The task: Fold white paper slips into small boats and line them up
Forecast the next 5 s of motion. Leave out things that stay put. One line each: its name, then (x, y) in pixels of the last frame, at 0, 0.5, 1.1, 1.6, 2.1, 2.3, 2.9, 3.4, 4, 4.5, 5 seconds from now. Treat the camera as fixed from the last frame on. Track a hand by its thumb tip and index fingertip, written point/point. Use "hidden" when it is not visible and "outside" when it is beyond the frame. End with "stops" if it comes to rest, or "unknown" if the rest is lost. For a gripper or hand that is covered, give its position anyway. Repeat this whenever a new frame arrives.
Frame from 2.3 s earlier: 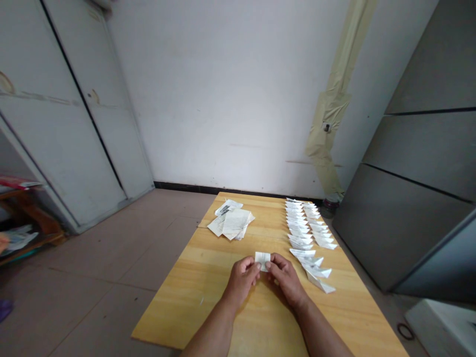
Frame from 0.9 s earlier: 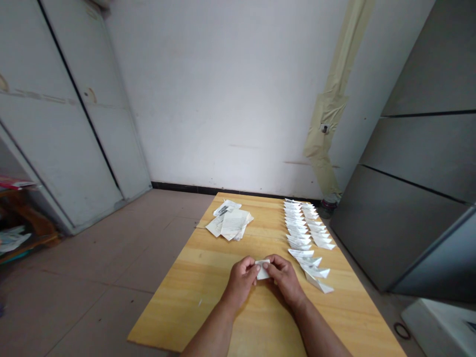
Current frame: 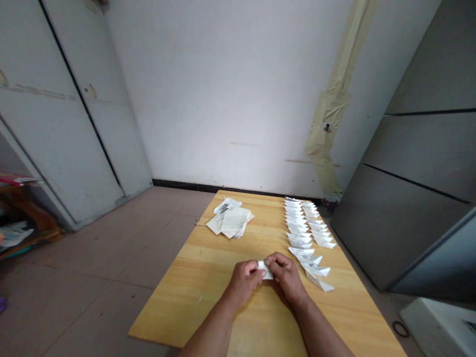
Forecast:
small folded white paper slip: (266, 270) (258, 263) (261, 259) (260, 263) (260, 267) (259, 262) (259, 266) (259, 268) (260, 264) (257, 270) (259, 274)
left hand: (266, 271)/(261, 280) (258, 258)/(252, 268) (260, 262)/(261, 262) (257, 262)/(257, 252) (257, 264)/(251, 259) (255, 260)/(250, 257) (255, 261)/(250, 254) (256, 264)/(251, 254) (253, 259)/(252, 252) (249, 272)/(253, 278) (248, 273)/(254, 277)
right hand: (265, 259)/(267, 267) (263, 263)/(267, 270) (265, 267)/(267, 261) (274, 265)/(269, 260) (269, 270)/(264, 262) (264, 272)/(257, 274) (273, 272)/(263, 263) (270, 273)/(260, 267) (265, 269)/(262, 274) (260, 273)/(257, 281) (268, 275)/(264, 279)

